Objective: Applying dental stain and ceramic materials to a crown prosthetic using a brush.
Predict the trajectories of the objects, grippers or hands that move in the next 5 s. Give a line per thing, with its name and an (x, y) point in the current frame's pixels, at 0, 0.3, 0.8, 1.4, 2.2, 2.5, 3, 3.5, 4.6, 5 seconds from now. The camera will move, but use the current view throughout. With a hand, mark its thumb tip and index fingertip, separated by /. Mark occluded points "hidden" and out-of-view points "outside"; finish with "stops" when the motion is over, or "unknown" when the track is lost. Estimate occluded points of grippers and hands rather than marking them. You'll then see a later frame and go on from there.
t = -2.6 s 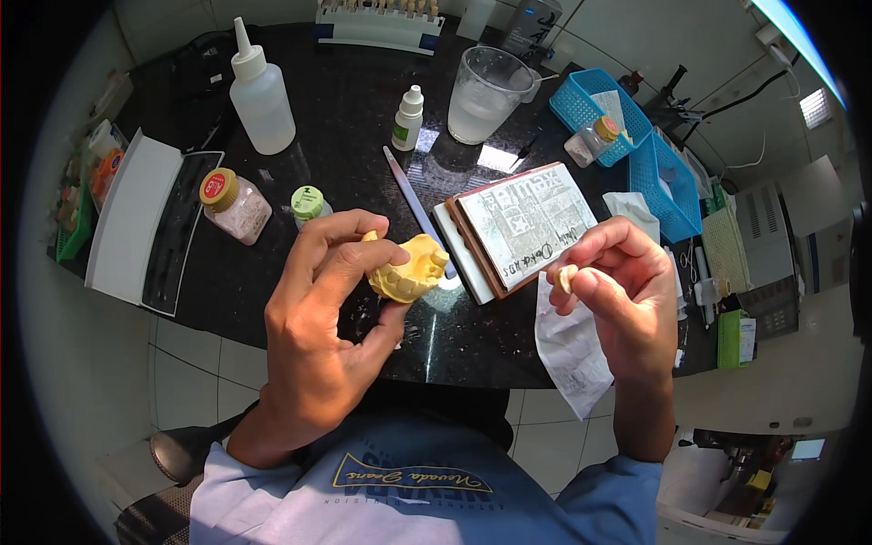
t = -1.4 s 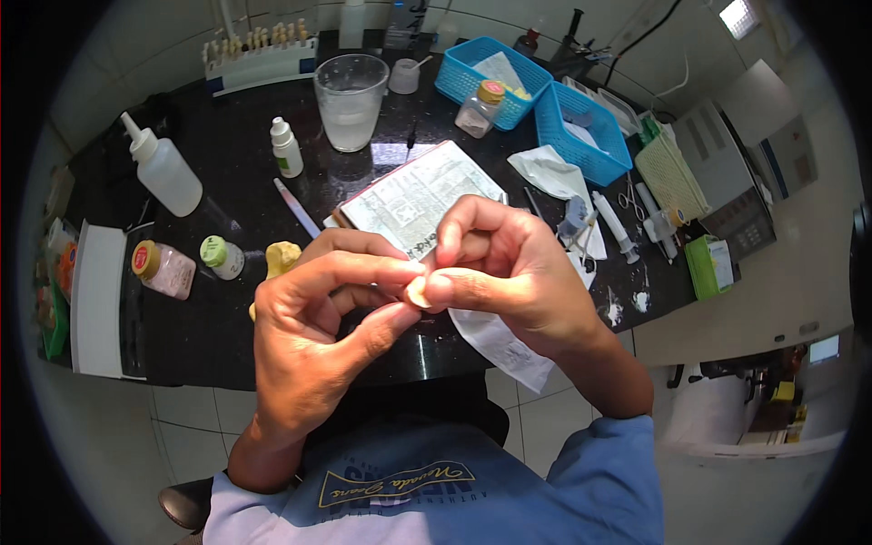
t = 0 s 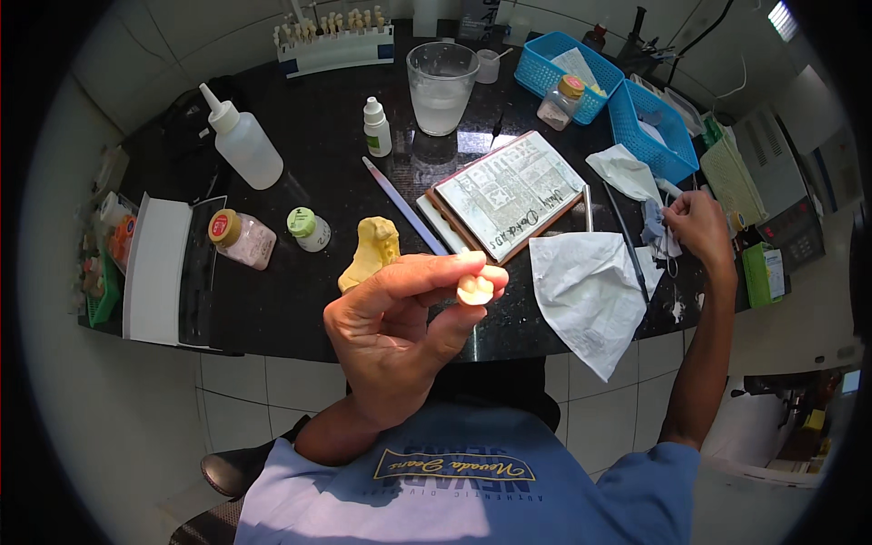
ceramic dental crown: (474, 289) (469, 300) (460, 278) (451, 272) (448, 299) (452, 308) (454, 306) (442, 268) (534, 282) (529, 282)
metal locking forceps: (670, 251) (679, 243) (603, 414) (512, 460) (505, 375) (504, 376) (494, 368) (493, 322) (519, 311) (516, 313)
black ceramic brush: (625, 240) (625, 240) (625, 240) (625, 240) (625, 240) (625, 240) (625, 240) (625, 240) (626, 230) (715, 239)
left hand: (481, 317)/(467, 263) (478, 327)/(465, 280) (466, 306)/(442, 254) (451, 302)/(432, 246) (449, 318)/(424, 276) (458, 312)/(438, 287) (458, 314)/(444, 288) (513, 318)/(510, 288) (521, 338)/(517, 298) (514, 331)/(511, 307)
right hand: (666, 215)/(677, 222) (675, 207)/(684, 212) (600, 386)/(614, 376) (542, 473)/(511, 463) (490, 456)/(515, 399) (490, 456)/(509, 397) (476, 429)/(498, 379) (486, 373)/(523, 337) (647, 271)/(647, 241) (691, 257)/(696, 245)

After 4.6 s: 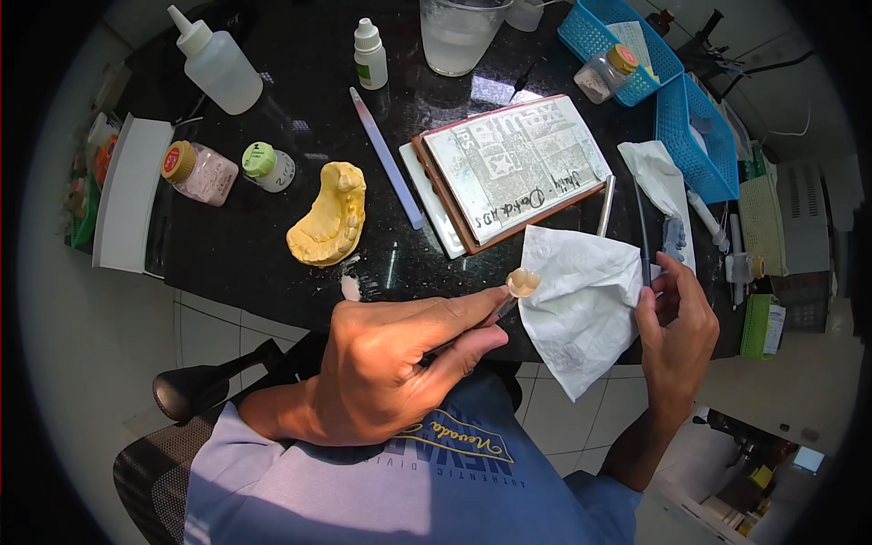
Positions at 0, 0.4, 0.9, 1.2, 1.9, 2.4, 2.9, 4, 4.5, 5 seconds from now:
ceramic dental crown: (523, 282) (516, 281) (440, 338) (413, 333) (410, 347) (379, 347) (360, 333) (426, 329) (430, 332) hidden
metal locking forceps: (496, 313) (491, 315) (443, 383) (429, 390) (422, 395) (409, 391) (407, 384) (420, 389) (422, 390) hidden
black ceramic brush: (644, 243) (740, 296) (496, 389) (441, 379) outside (793, 89) (639, 366) (438, 384) stops
left hand: (491, 343)/(498, 297) (484, 336)/(488, 306) (436, 385)/(447, 355) (431, 375)/(431, 358) (422, 380)/(431, 369) (406, 381)/(410, 371) (398, 365)/(394, 352) (428, 375)/(431, 354) (428, 377)/(434, 356) unknown
right hand: (654, 294)/(664, 261) (706, 301)/(715, 289) (500, 392)/(520, 364) (484, 406)/(495, 364) outside (807, 141)/(779, 97) (623, 361)/(641, 354) (463, 407)/(484, 387) stops

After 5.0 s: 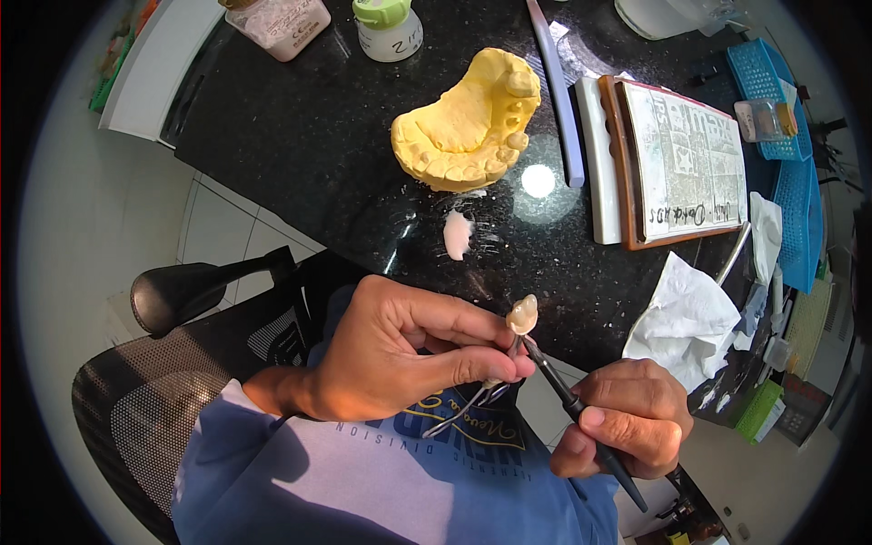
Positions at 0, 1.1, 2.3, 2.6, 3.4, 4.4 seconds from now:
ceramic dental crown: hidden hidden (526, 324) (569, 356) hidden (574, 370)
metal locking forceps: hidden hidden (495, 420) (529, 439) (577, 460) (523, 432)
black ceramic brush: (586, 418) (584, 421) (646, 439) (663, 445) (675, 409) (690, 441)
white paper tissue: (684, 324) (684, 324) (684, 324) (695, 364) (675, 339) (694, 311)
right hand: (539, 424)/(587, 409) (538, 421)/(588, 408) (584, 417)/(653, 387) (655, 411)/(671, 397) (608, 411)/(644, 389) (705, 437)/(722, 355)

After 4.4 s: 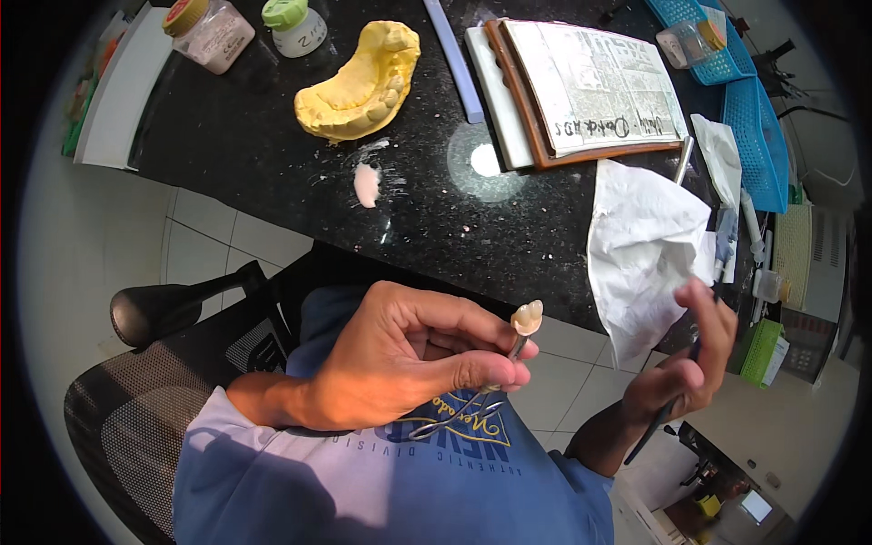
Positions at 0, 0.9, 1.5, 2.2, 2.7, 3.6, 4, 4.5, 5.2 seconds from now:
ceramic dental crown: (527, 317) (376, 253) (378, 256) (386, 245) (388, 246) (391, 248) stops
metal locking forceps: (485, 391) (354, 345) (353, 348) (355, 344) (360, 338) stops
black ceramic brush: (681, 381) (504, 300) (484, 293) (483, 316) (467, 344) stops
left hand: (508, 378)/(520, 352) (357, 324)/(385, 305) (352, 326)/(380, 309) (359, 314)/(396, 294) (370, 315)/(395, 290) (377, 317)/(397, 291) stops
right hand: (695, 369)/(698, 285) (458, 276)/(493, 260) (435, 275)/(497, 261) (451, 348)/(479, 314) (464, 368)/(460, 326) stops

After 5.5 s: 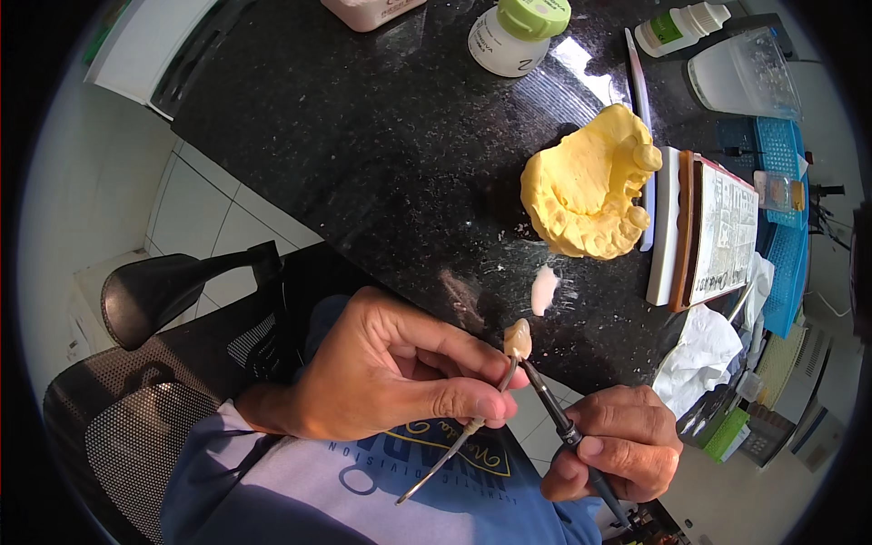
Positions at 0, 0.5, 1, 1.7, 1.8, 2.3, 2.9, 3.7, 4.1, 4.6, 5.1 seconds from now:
ceramic dental crown: (518, 341) (519, 341) (515, 340) (541, 414) (568, 417) (607, 421) (611, 408) hidden hidden (613, 413) (604, 415)
metal locking forceps: (473, 426) (471, 422) (467, 421) (539, 462) (560, 461) (593, 464) (595, 462) (604, 480) (599, 480) (592, 452) (581, 447)
black ceramic brush: (578, 444) (579, 444) (576, 444) (665, 472) (655, 452) (671, 446) (677, 453) (679, 465) (677, 465) (684, 471) (686, 472)
white paper tissue: (698, 357) (698, 357) (698, 357) (698, 357) (698, 357) (712, 395) (721, 393) (712, 411) (707, 412) (701, 422) (697, 427)
left hand: (499, 413)/(509, 381) (492, 409)/(511, 381) (488, 410)/(506, 380) (542, 464)/(542, 439) (564, 463)/(564, 441) (602, 461)/(601, 441) (607, 452)/(605, 429) (615, 454)/(629, 424) (612, 450)/(628, 421) (591, 450)/(604, 430) (576, 442)/(596, 425)
right hand: (555, 451)/(590, 438) (558, 452)/(591, 443) (554, 456)/(595, 447) (615, 442)/(663, 432) (617, 423)/(655, 412) (625, 428)/(668, 401) (659, 412)/(676, 405) (641, 459)/(660, 429) (640, 461)/(656, 427) (729, 425)/(728, 400) (698, 450)/(710, 414)

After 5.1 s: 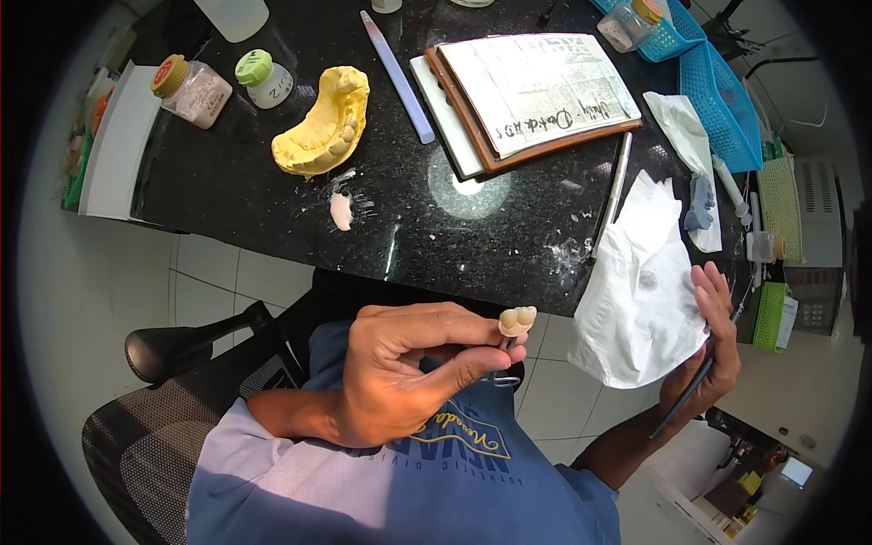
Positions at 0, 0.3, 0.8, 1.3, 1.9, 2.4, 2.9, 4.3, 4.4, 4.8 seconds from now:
ceramic dental crown: (516, 322) (515, 317) (595, 152) (643, 97) (665, 128) (651, 194) (648, 258) (658, 6) outside outside
metal locking forceps: (505, 365) (503, 367) (600, 298) (641, 203) (640, 201) (584, 212) (611, 215) (632, 122) (641, 103) (628, 75)
black ceramic brush: (703, 365) (679, 341) (752, 224) (761, 211) (772, 194) (669, 178) (649, 183) (647, 162) (652, 147) (652, 116)
white paper tissue: (640, 289) (623, 271) (728, 319) (731, 151) (748, 139) stops
left hand: (498, 361)/(511, 335) (495, 359)/(509, 334) (607, 260)/(609, 244) (650, 185)/(653, 159) (649, 204)/(665, 161) (587, 231)/(595, 198) (577, 210)/(634, 192) (698, 69)/(710, 119) (709, 56)/(722, 108) (682, 14)/(707, 63)
right hand: (700, 330)/(701, 284) (644, 315)/(661, 274) (724, 260)/(743, 241) (756, 191)/(761, 164) (738, 210)/(728, 215) (660, 231)/(671, 206) (649, 222)/(663, 202) (644, 244)/(633, 208) (641, 255)/(622, 226) (654, 230)/(668, 215)

